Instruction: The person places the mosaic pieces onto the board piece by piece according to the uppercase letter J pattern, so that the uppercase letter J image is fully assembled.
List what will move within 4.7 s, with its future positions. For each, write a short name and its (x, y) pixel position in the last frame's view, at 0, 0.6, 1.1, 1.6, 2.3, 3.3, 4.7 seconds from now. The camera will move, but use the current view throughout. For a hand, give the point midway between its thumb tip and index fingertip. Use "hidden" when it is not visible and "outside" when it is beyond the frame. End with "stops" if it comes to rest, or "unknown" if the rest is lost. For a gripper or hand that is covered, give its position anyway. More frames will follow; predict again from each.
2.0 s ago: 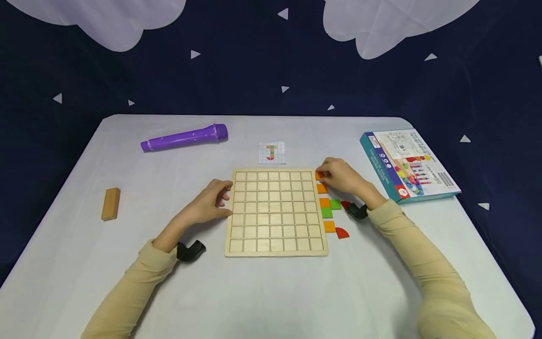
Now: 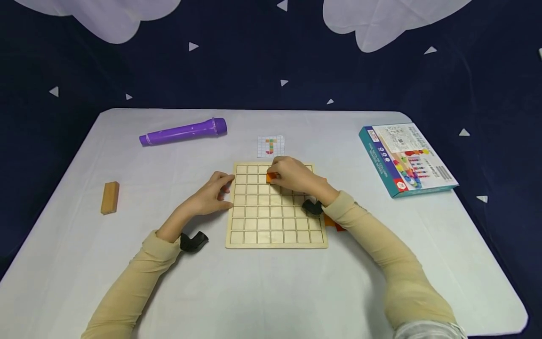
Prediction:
right hand: (270, 181) (264, 181) (262, 182) (266, 177) (297, 169) (327, 183) (337, 195)

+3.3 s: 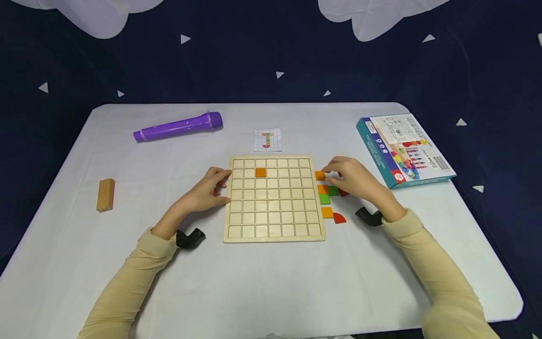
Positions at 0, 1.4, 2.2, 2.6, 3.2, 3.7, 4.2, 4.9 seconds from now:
green square tile: (334, 191) (333, 187) (311, 178) (299, 174) (285, 173) (279, 173) (273, 173) (271, 173)
right hand: (325, 177) (335, 188) (312, 179) (300, 176) (287, 175) (280, 175) (275, 176) (273, 175)

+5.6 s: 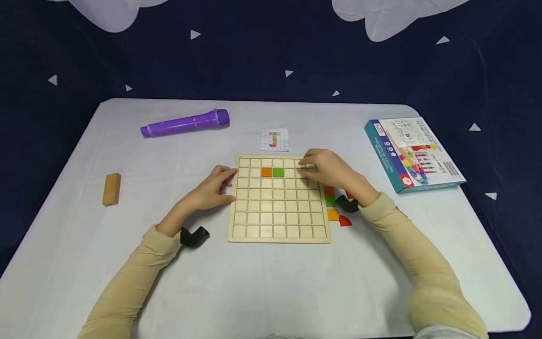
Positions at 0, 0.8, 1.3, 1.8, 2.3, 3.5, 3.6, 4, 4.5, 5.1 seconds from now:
orange square tile: hidden (327, 177) (326, 177) (328, 175) (322, 168) (294, 172) (293, 173) stops
right hand: (301, 170) (322, 173) (325, 178) (327, 176) (321, 169) (293, 173) (292, 173) (290, 173) (287, 174) (302, 171)

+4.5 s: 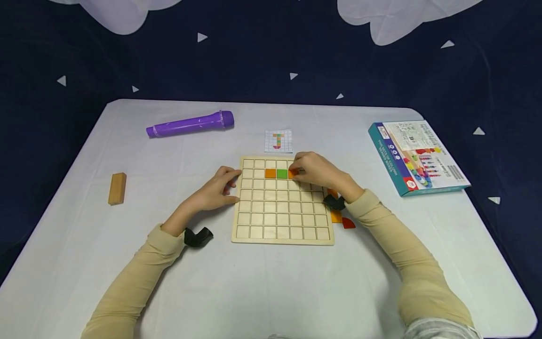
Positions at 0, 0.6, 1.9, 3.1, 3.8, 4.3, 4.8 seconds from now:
orange square tile: (332, 192) (332, 192) (332, 192) (334, 187) (321, 180) (306, 179) (294, 182)
right hand: (291, 176) (306, 172) (333, 186) (335, 189) (322, 180) (307, 180) (295, 183)

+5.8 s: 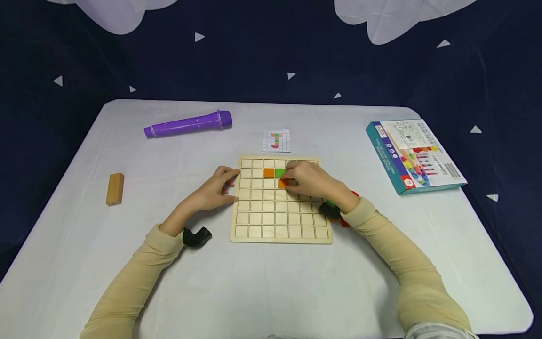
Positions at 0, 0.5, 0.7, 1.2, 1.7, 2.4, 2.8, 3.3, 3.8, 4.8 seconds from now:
green square tile: (333, 203) (333, 203) (333, 203) (333, 203) (333, 203) (333, 203) (333, 203) (334, 200) (326, 193) (293, 193)
right hand: (284, 186) (281, 186) (282, 186) (296, 186) (311, 189) (330, 198) (334, 204) (335, 202) (329, 194) (295, 194)

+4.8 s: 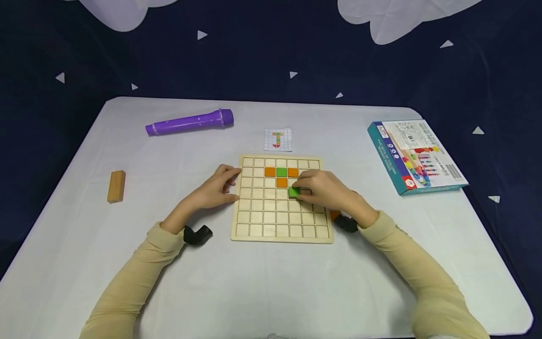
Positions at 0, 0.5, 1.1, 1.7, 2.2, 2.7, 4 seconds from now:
green square tile: (294, 192) (287, 195) (283, 194) stops
right hand: (296, 193) (289, 196) (283, 196) (284, 198) (308, 202) (326, 208) (337, 212)

